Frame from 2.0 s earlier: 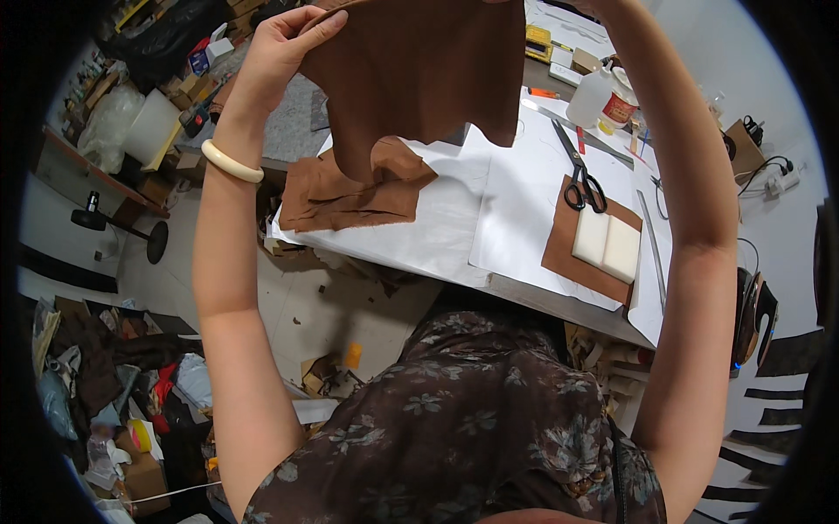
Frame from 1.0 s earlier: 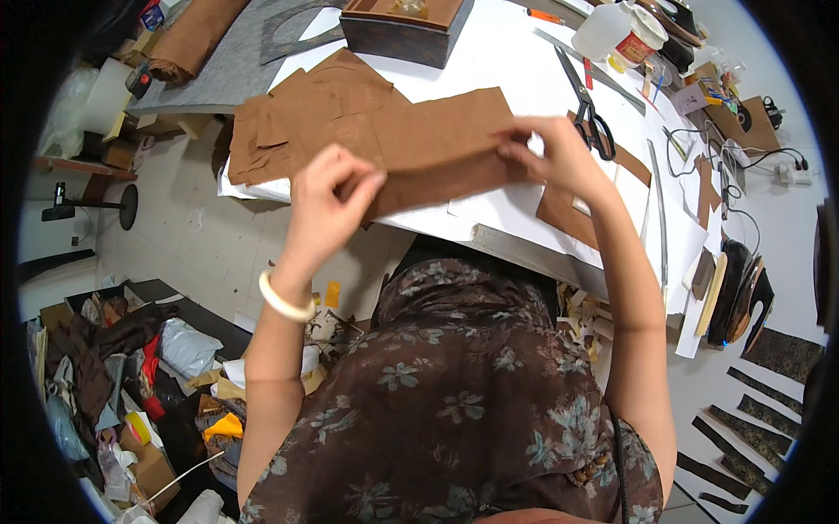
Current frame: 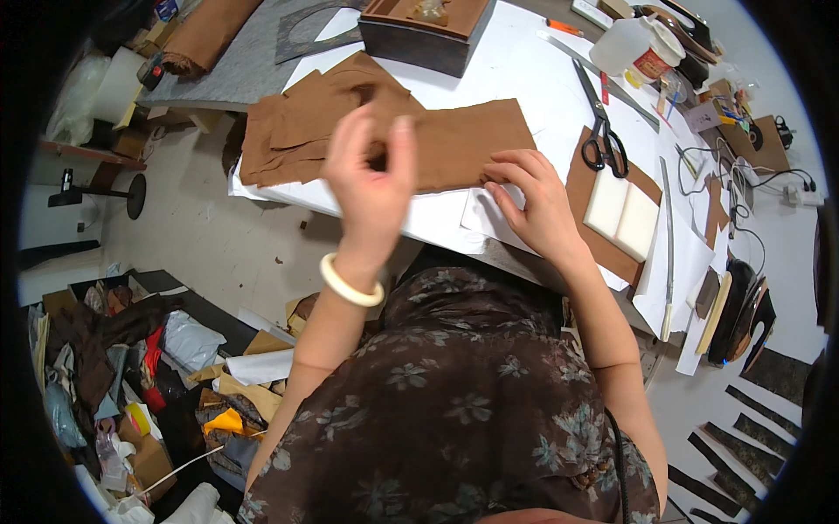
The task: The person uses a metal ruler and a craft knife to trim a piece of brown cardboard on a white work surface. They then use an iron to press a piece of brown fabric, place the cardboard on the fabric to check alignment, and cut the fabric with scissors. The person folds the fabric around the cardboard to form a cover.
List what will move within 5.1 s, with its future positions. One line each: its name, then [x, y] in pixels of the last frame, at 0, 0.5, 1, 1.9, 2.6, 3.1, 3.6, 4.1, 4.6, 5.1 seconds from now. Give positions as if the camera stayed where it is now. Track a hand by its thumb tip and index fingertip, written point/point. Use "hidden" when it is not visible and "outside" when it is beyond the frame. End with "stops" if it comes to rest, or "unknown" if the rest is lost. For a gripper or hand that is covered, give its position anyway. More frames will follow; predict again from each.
large brown fabric offcut: [452, 144] [477, 145] [457, 95] [310, 121] [314, 118] hidden hidden hidden hidden hidden
pile of brown fabric scraps: [295, 134] [295, 134] [295, 134] [286, 144] [285, 142] [354, 112] [350, 122] [241, 270] [215, 469] [229, 454]
left hand: [407, 127]/[388, 132] [425, 154]/[403, 162] [403, 77]/[387, 58] [259, 124]/[251, 127] [264, 108]/[251, 108] [367, 135]/[374, 132] [342, 109]/[326, 117] [235, 254]/[230, 241] [214, 480]/[209, 476] [223, 445]/[214, 451]
right hand: [493, 187]/[493, 172] [538, 235]/[541, 226] [533, 245]/[538, 232] [328, 155]/[325, 147] [330, 157]/[327, 147] [361, 100]/[376, 91] [378, 98]/[382, 83] [367, 112]/[370, 90] [311, 231]/[309, 204] [386, 232]/[386, 207]

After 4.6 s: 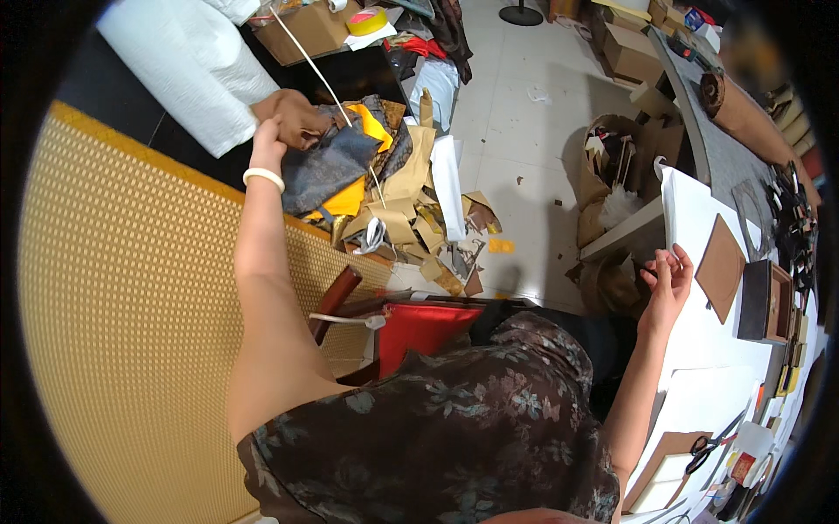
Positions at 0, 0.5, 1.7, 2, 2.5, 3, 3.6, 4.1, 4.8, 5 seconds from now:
pile of brown fabric scraps: [294, 118] [317, 136] hidden hidden hidden hidden hidden hidden hidden hidden
black-handled scissors: [711, 445] hidden [723, 412] [734, 372] stops
cardboard panel with white foam padding: [662, 482] [662, 482] [665, 476] [669, 468] [682, 450] [701, 461] [665, 514] [681, 444] stops
rectangular brown fabric piece: [662, 469] [662, 469] [663, 471] [666, 464] [677, 438] [661, 444] [673, 430] [659, 429] stops
left hand: [282, 116]/[284, 109] [328, 128]/[316, 116] [696, 427]/[705, 424] [699, 415]/[707, 426] [657, 454]/[697, 429] [726, 436]/[708, 456] [676, 450]/[695, 441] [706, 403]/[706, 402] [705, 394]/[709, 388] [701, 396]/[701, 393]
right hand: [662, 252]/[670, 244] [663, 314]/[671, 307] [632, 476]/[671, 481] [636, 470]/[678, 470] [645, 483]/[660, 486] [683, 478]/[684, 467] outside [680, 457]/[675, 457] [670, 495]/[667, 494] [666, 489]/[666, 484]

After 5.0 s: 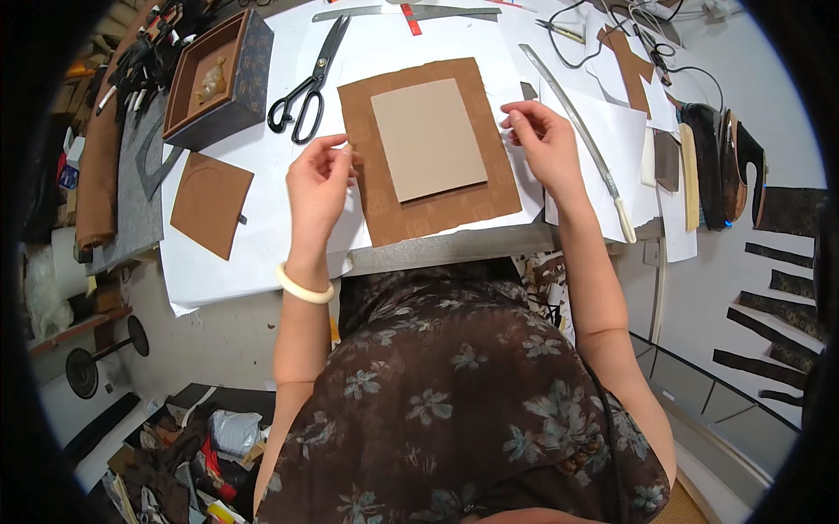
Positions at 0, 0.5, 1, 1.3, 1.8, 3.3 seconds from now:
cardboard panel with white foam padding: [427, 139] [423, 140] [422, 121] [434, 138] [430, 139] [386, 116]
left hand: [350, 148]/[350, 141] [388, 153]/[376, 145] [394, 154]/[392, 146] [360, 187]/[369, 177] [367, 189]/[366, 181] [377, 98]/[347, 75]
right hand: [510, 115]/[502, 113] [461, 138]/[469, 120] [464, 108]/[465, 85] [440, 94]/[425, 89] [434, 99]/[426, 91] [423, 138]/[410, 109]

